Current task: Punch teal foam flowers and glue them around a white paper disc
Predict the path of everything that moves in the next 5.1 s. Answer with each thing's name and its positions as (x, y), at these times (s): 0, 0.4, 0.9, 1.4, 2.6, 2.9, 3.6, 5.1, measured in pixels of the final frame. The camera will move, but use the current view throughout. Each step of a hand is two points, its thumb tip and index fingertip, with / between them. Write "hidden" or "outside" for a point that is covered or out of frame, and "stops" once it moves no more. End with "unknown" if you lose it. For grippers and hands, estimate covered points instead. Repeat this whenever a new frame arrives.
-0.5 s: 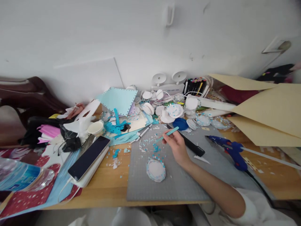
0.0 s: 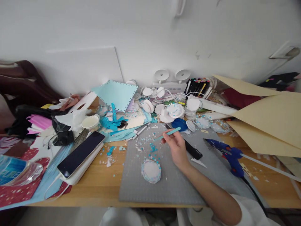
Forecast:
teal tweezers: (172, 132) (174, 131) (170, 135) (166, 143) (163, 138) (164, 139) (171, 134) (137, 156)
right hand: (164, 134)/(165, 134) (166, 133)/(166, 132) (162, 138)/(164, 137) (160, 146)/(159, 145) (160, 139)/(163, 139) (161, 141)/(164, 139) (168, 135)/(171, 134) unknown

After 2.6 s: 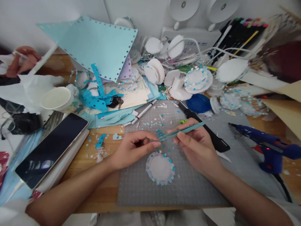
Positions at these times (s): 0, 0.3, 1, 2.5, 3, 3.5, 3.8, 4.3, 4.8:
teal tweezers: (183, 131) (184, 131) (199, 124) (138, 156) (139, 161) (142, 162) (144, 163) (147, 165) (148, 166)
blue hot glue gun: (267, 144) (267, 144) (267, 144) (267, 144) (287, 146) (248, 93) (183, 113) (176, 123) (177, 122)
left hand: (160, 145)/(158, 146) (159, 146)/(156, 148) (152, 135)/(156, 132) (147, 138)/(142, 147) (150, 144)/(141, 151) (153, 149)/(137, 155) (154, 154)/(140, 157) (155, 159)/(142, 162) (155, 160)/(142, 162)
right hand: (178, 133)/(182, 130) (179, 134)/(182, 131) (193, 125)/(197, 123) unknown

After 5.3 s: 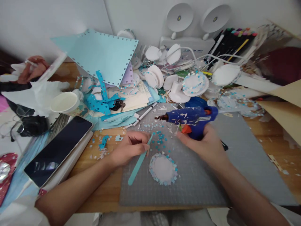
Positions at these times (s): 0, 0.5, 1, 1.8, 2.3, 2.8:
teal tweezers: (140, 161) (140, 162) (140, 162) (140, 163) (141, 163) (147, 170)
blue hot glue gun: (193, 118) (190, 123) (189, 124) (205, 116) (286, 143) (278, 153)
right hand: (176, 133)/(183, 132) (188, 135)/(194, 139) (188, 134)/(195, 141) (191, 125)/(199, 133) (258, 144)/(269, 148) (280, 203)/(277, 187)

